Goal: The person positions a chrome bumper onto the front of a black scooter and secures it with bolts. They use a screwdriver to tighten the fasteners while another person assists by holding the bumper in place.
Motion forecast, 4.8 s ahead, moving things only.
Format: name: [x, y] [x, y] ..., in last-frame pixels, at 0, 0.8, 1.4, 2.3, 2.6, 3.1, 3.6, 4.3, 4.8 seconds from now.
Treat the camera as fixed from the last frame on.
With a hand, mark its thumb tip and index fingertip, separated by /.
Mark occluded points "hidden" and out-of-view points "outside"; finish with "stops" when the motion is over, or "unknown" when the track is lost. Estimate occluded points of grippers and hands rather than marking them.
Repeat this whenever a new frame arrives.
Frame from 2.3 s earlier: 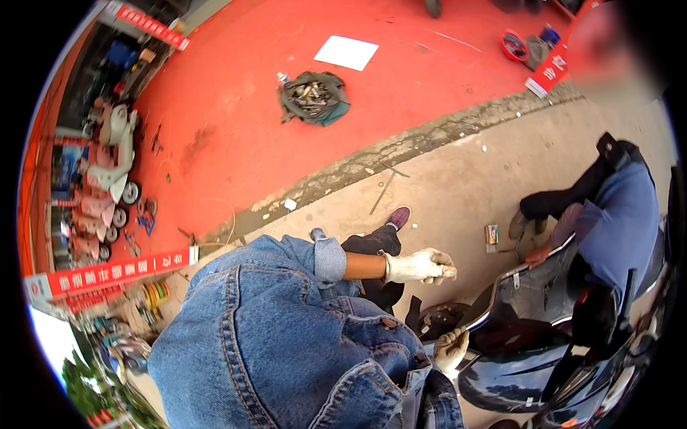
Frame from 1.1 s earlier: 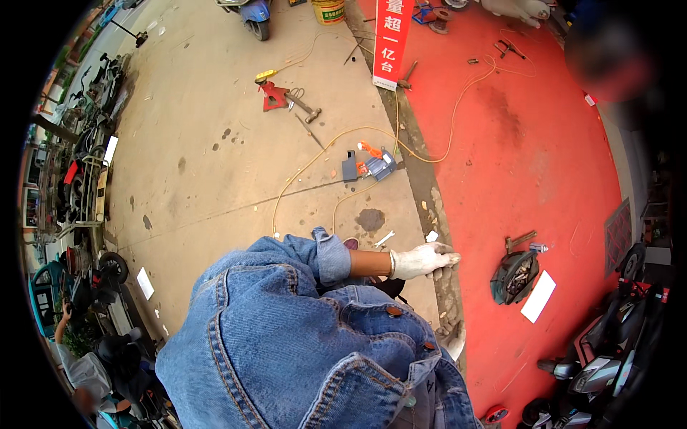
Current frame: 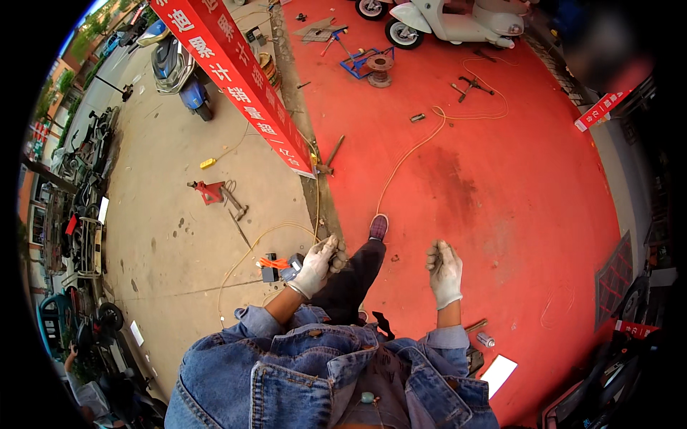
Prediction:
orange and black screwdriver: hidden hidden hidden [268, 38] [268, 38] [271, 41] [265, 40] [238, 12] [186, 69]
left hand: [335, 236]/[343, 248] [412, 59]/[420, 67] [282, 10]/[289, 13] outside [245, 5]/[248, 3] [268, 15]/[272, 12] [272, 16]/[275, 16] [249, 14]/[250, 16] [199, 72]/[202, 75]
right hand: [447, 244]/[437, 244] [470, 61]/[466, 67] [407, 60]/[407, 62] [288, 8]/[289, 10] [279, 19]/[281, 20] [274, 44]/[276, 44] [271, 38]/[272, 39] [237, 10]/[237, 14] [178, 68]/[179, 72]

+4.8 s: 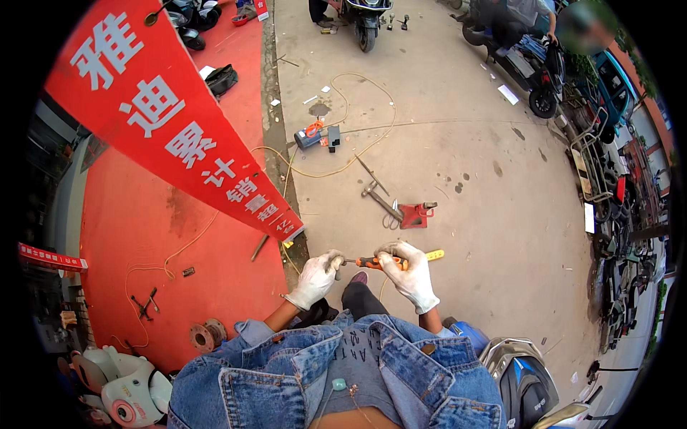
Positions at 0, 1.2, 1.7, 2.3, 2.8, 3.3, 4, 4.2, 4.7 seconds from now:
orange and black screwdriver: [365, 262] outside outside outside outside outside [365, 4] stops
right hand: [381, 259]/[381, 255] outside outside outside outside outside [365, 3]/[367, 4] stops

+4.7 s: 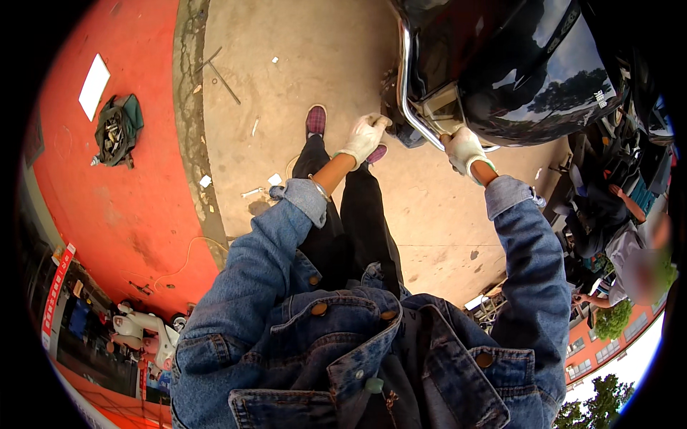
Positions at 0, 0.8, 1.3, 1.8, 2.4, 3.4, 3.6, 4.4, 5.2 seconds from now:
orange and black screwdriver: [443, 137] [409, 112] [444, 142] [445, 142] [460, 162] [446, 175] [455, 168] [438, 136] [450, 149]
left hand: [384, 118]/[385, 124] [414, 100]/[395, 99] [415, 96]/[395, 96] [413, 97]/[394, 98] [413, 94]/[396, 95] [389, 105]/[386, 105] [393, 107]/[390, 108] [393, 112]/[392, 115] [396, 119]/[398, 121]
right hand: [443, 134]/[449, 148] [406, 114]/[412, 118] [448, 153]/[451, 152] [449, 153]/[454, 149] [461, 176]/[472, 178] [451, 186]/[457, 172] [458, 180]/[462, 165] [441, 148]/[441, 150] [454, 160]/[455, 142]

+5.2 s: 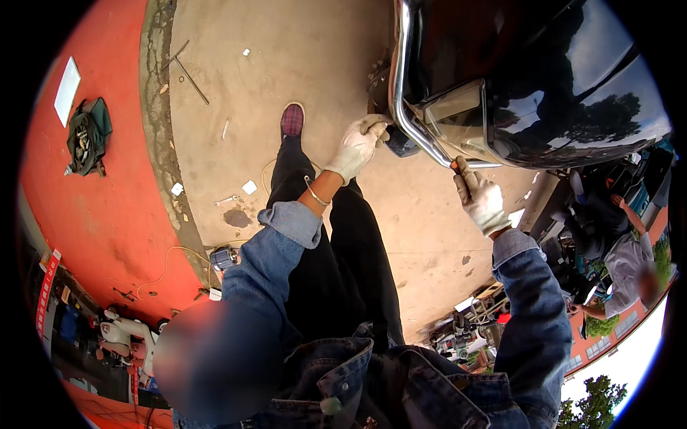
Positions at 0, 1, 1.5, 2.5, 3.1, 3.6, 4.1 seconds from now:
orange and black screwdriver: [454, 164] [452, 162] [453, 164] [452, 163] [453, 164] [454, 164] [479, 199]
left hand: [384, 124]/[387, 126] [395, 123]/[398, 121] [393, 125]/[386, 119] [392, 120]/[385, 114] [402, 118]/[397, 112] [361, 110]/[380, 110] [358, 105]/[375, 97]
right hand: [458, 179]/[461, 155] [455, 175]/[463, 156] [455, 176]/[463, 156] [455, 175]/[463, 156] [455, 176]/[464, 156] [458, 176]/[465, 161] [484, 211]/[484, 205]

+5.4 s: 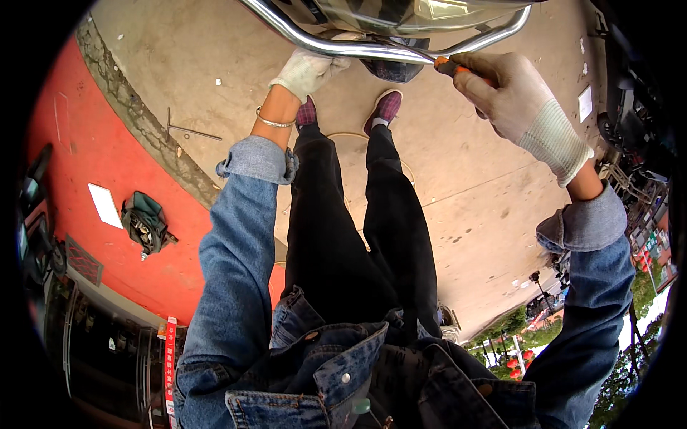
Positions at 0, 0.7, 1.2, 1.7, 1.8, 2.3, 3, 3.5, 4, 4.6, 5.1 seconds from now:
orange and black screwdriver: [441, 63] [448, 66] [446, 67] [443, 72] [438, 71] [414, 65] [397, 75] [379, 70] [437, 80] [482, 104] [431, 59]
left hand: [343, 43]/[354, 36] [345, 59]/[355, 42] [344, 45]/[355, 38] [360, 56]/[356, 44] [361, 56]/[360, 50] [330, 40]/[345, 49] [257, 8]/[287, 6] [321, 24]/[331, 25] [351, 45]/[346, 45] [312, 80]/[320, 75] [313, 77]/[327, 69]
right hand: [463, 73]/[457, 67] [474, 84]/[461, 53] [468, 84]/[461, 64] [465, 87]/[465, 72] [461, 85]/[461, 74] [423, 71]/[438, 84] [404, 75]/[410, 99] [391, 64]/[390, 90] [464, 76]/[451, 105] [502, 118]/[490, 110] [445, 64]/[458, 82]

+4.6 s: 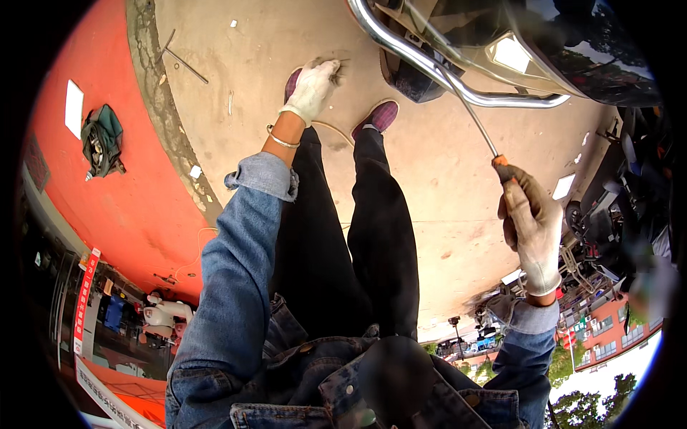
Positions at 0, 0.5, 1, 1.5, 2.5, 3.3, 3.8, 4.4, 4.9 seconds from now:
orange and black screwdriver: [499, 161] [480, 100] [488, 104] [458, 80] [515, 112] [498, 104] [486, 99] [477, 94] [474, 90]
small metal bolt: hidden hidden hidden hidden hidden [329, 123] [350, 67] hidden hidden
left hand: [333, 61]/[342, 60] [345, 58]/[361, 57] [337, 74]/[347, 77] [348, 97]/[360, 98] [327, 123]/[324, 128] [334, 122]/[330, 124] [342, 69]/[353, 62] [390, 44]/[381, 47] [380, 50]/[373, 49]
right hand: [514, 183]/[502, 169] [494, 113]/[491, 132] [493, 126]/[503, 116] [458, 95]/[475, 124] [513, 133]/[524, 106] [545, 148]/[553, 120] [490, 118]/[496, 96] [483, 115]/[492, 98] [482, 115]/[492, 95]

